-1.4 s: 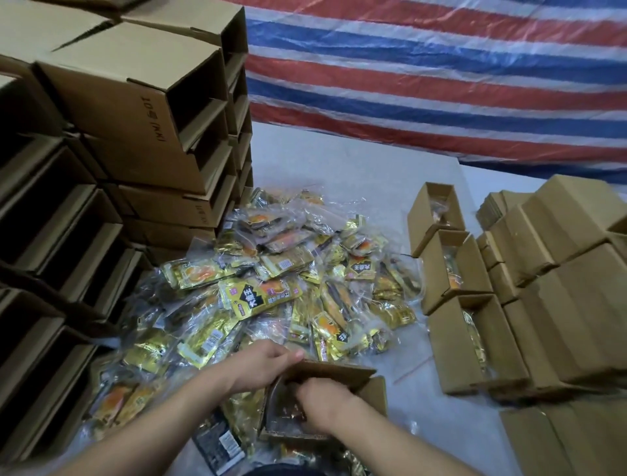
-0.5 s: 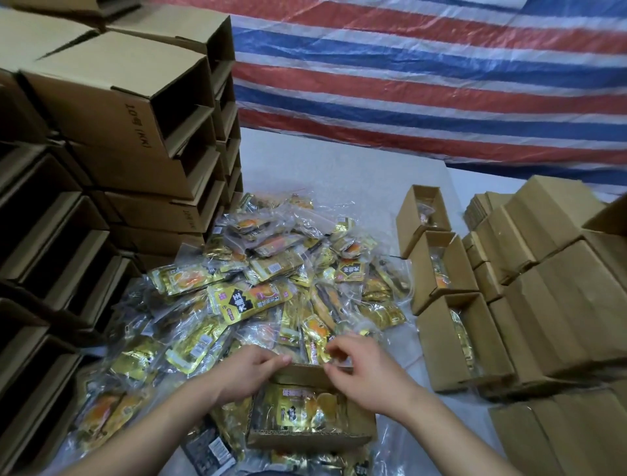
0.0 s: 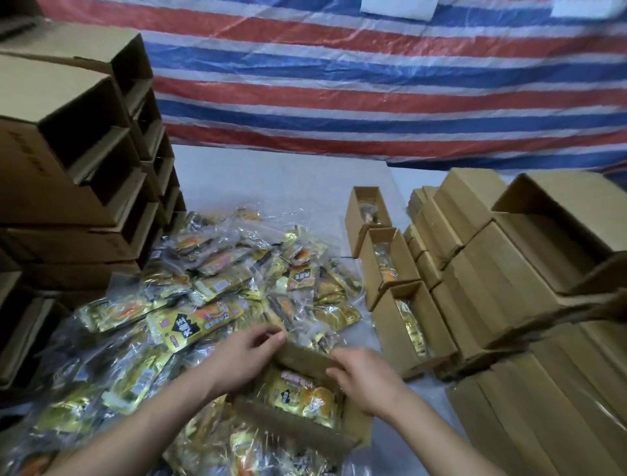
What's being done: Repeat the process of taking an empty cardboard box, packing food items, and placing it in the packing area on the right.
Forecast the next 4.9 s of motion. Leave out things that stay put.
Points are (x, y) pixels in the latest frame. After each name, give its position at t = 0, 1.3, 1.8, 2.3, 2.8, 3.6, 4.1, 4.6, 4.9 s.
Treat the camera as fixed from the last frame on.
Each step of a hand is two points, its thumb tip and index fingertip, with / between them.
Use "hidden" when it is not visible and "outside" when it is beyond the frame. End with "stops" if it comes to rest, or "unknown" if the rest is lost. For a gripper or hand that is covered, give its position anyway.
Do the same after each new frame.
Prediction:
small open cardboard box: (302, 402) (453, 414) (452, 395) hidden hidden hidden hidden hidden (402, 372)
small open cardboard box: hidden hidden hidden outside outside outside outside (256, 201) (255, 362)
clear bag of gold snack packets: (302, 398) (441, 416) (441, 383) hidden hidden hidden hidden hidden hidden
left hand: (285, 334)/(286, 337) (436, 395)/(419, 417) (419, 365)/(404, 376) (249, 243)/(252, 256) (50, 15)/(62, 16) outside outside (201, 138)/(209, 154) (222, 309)/(216, 324)
right hand: (327, 369)/(336, 373) (475, 422)/(476, 419) (455, 388)/(463, 375) (282, 247)/(280, 237) (138, 91)/(145, 80) outside outside (299, 155)/(307, 159) (302, 320)/(307, 328)

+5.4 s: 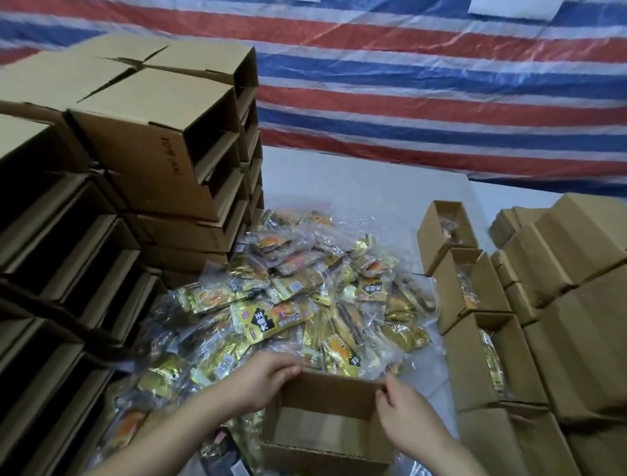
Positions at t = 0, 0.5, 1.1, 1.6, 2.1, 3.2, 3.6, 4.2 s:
small open cardboard box: (328, 424) (332, 401) (307, 358) (311, 364) (318, 348) (321, 376) (321, 376) (328, 400)
clear bag of gold snack packets: (271, 241) (271, 241) (271, 241) (271, 241) (288, 241) (377, 220) (380, 238) (400, 265)
left hand: (298, 365)/(297, 378) (297, 351)/(305, 362) (272, 308)/(283, 314) (291, 268)/(293, 243) (300, 258)/(282, 225) (381, 244)/(380, 240) (391, 273)/(370, 240) (315, 361)/(309, 361)
right hand: (376, 388)/(378, 395) (377, 362)/(375, 368) (354, 321)/(355, 329) (345, 333)/(352, 332) (336, 343)/(343, 318) (364, 222)/(349, 227) (359, 252)/(352, 238) (401, 248)/(379, 248)

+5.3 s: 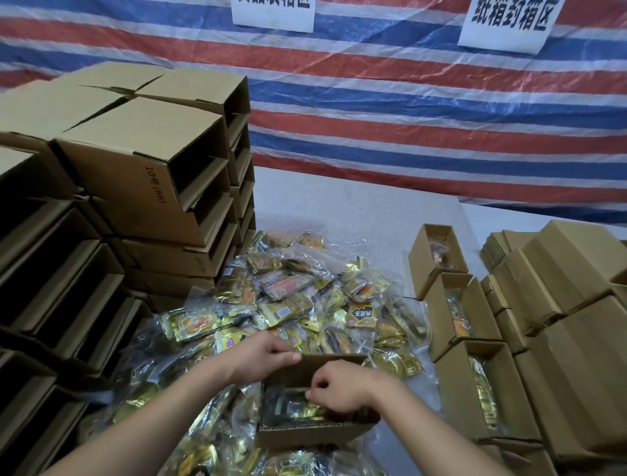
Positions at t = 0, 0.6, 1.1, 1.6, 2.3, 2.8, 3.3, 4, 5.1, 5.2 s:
small open cardboard box: (315, 404) (319, 422) (314, 401) (314, 401) (314, 401) (314, 401) (314, 401) (325, 445) (320, 414) (321, 412)
clear bag of gold snack packets: (304, 406) (314, 431) (314, 431) (314, 431) (314, 431) (314, 431) (314, 431) (314, 431) hidden hidden
clear bag of gold snack packets: (286, 286) (286, 286) (292, 279) (296, 282) (318, 245) (349, 242) (354, 254) (412, 273) (305, 410) (307, 409)
left hand: (301, 354)/(293, 373) (298, 394)/(311, 361) (298, 283)/(292, 275) (299, 292)/(287, 285) (319, 241)/(317, 252) (340, 201)/(339, 201) (362, 218)/(332, 234) (319, 408)/(312, 405) (308, 352)/(292, 377) (308, 351)/(294, 375)
right hand: (302, 392)/(314, 403) (346, 330)/(339, 341) (362, 326)/(353, 332) (376, 325)/(366, 329) (338, 249)/(345, 262) (374, 212)/(334, 216) (357, 235)/(334, 223) (420, 255)/(390, 247) (308, 406)/(303, 390) (310, 398)/(311, 409)

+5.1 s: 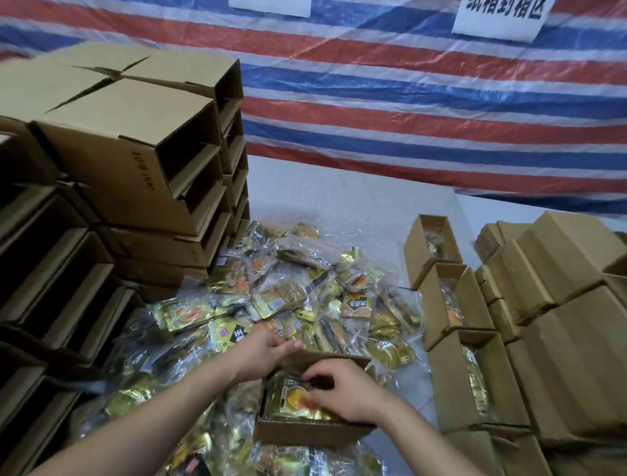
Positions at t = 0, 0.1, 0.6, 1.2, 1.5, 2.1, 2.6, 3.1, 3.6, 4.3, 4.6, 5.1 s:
small open cardboard box: (313, 402) (315, 401) (315, 406) (319, 400) (371, 304) (471, 207) (462, 210) (459, 212) stops
clear bag of gold snack packets: (299, 398) (301, 398) (308, 408) (313, 404) (375, 302) (468, 203) (461, 204) (457, 206) stops
left hand: (302, 342)/(285, 367) (301, 341)/(288, 365) (302, 350)/(289, 374) (304, 333)/(303, 340) (326, 258)/(297, 254) (460, 206)/(463, 216) (451, 209)/(457, 215) (456, 201)/(443, 216) (455, 190)/(431, 206) (360, 182)/(357, 195) (306, 183)/(309, 198) (191, 137)/(171, 110)
right hand: (301, 395)/(297, 379) (304, 387)/(304, 398) (327, 361)/(328, 362) (337, 368)/(343, 377) (408, 293)/(411, 305) (501, 207)/(496, 219) (488, 207)/(488, 216) (484, 205)/(484, 216) (481, 195)/(485, 209) (402, 179)/(405, 195) (347, 181)/(348, 192) (225, 132)/(233, 116)

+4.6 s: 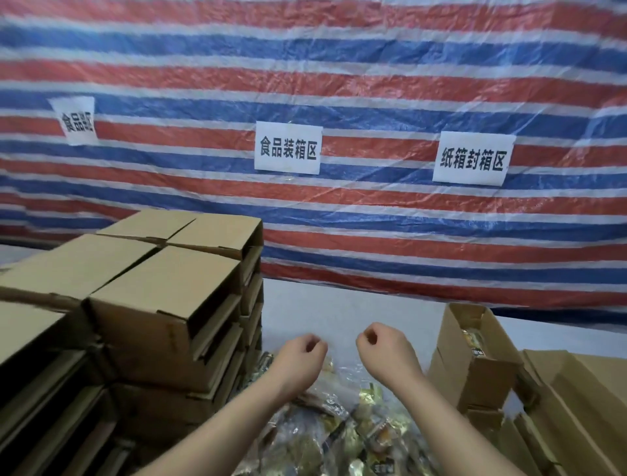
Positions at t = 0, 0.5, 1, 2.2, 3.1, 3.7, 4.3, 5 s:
small open cardboard box: (167, 299) (169, 299) (240, 301) outside outside outside outside outside
clear bag of gold snack packets: (293, 472) (293, 472) (293, 472) (293, 472) (304, 444) (352, 431) (398, 458) outside
left hand: (323, 340)/(326, 356) (221, 304)/(207, 279) (202, 270)/(228, 254) outside outside/(298, 426) (361, 419)/(354, 408) outside outside
right hand: (363, 334)/(365, 346) (251, 298)/(259, 279) (271, 259)/(281, 217) outside outside (371, 412)/(349, 416) (396, 410)/(371, 426) outside

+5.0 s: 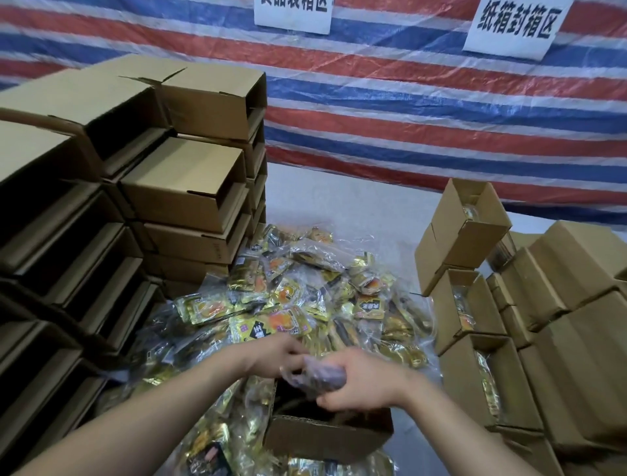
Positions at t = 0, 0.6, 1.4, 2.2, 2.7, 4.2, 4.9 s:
clear bag of gold snack packets: (318, 378) (301, 408) (319, 429) stops
clear bag of gold snack packets: (247, 277) (247, 277) (247, 277) (254, 263) (250, 268) (387, 230) (397, 254)
left hand: (313, 359)/(303, 374) (324, 359)/(310, 379) (327, 367)/(322, 380) (266, 272)/(263, 260) (274, 285)/(245, 262) (365, 243)/(344, 210) (315, 388)/(314, 390)
right hand: (323, 401)/(328, 395) (309, 399)/(318, 417) (339, 357)/(340, 377) (351, 329)/(357, 350) (359, 293)/(360, 307) (392, 202)/(364, 220) (417, 219)/(375, 224)

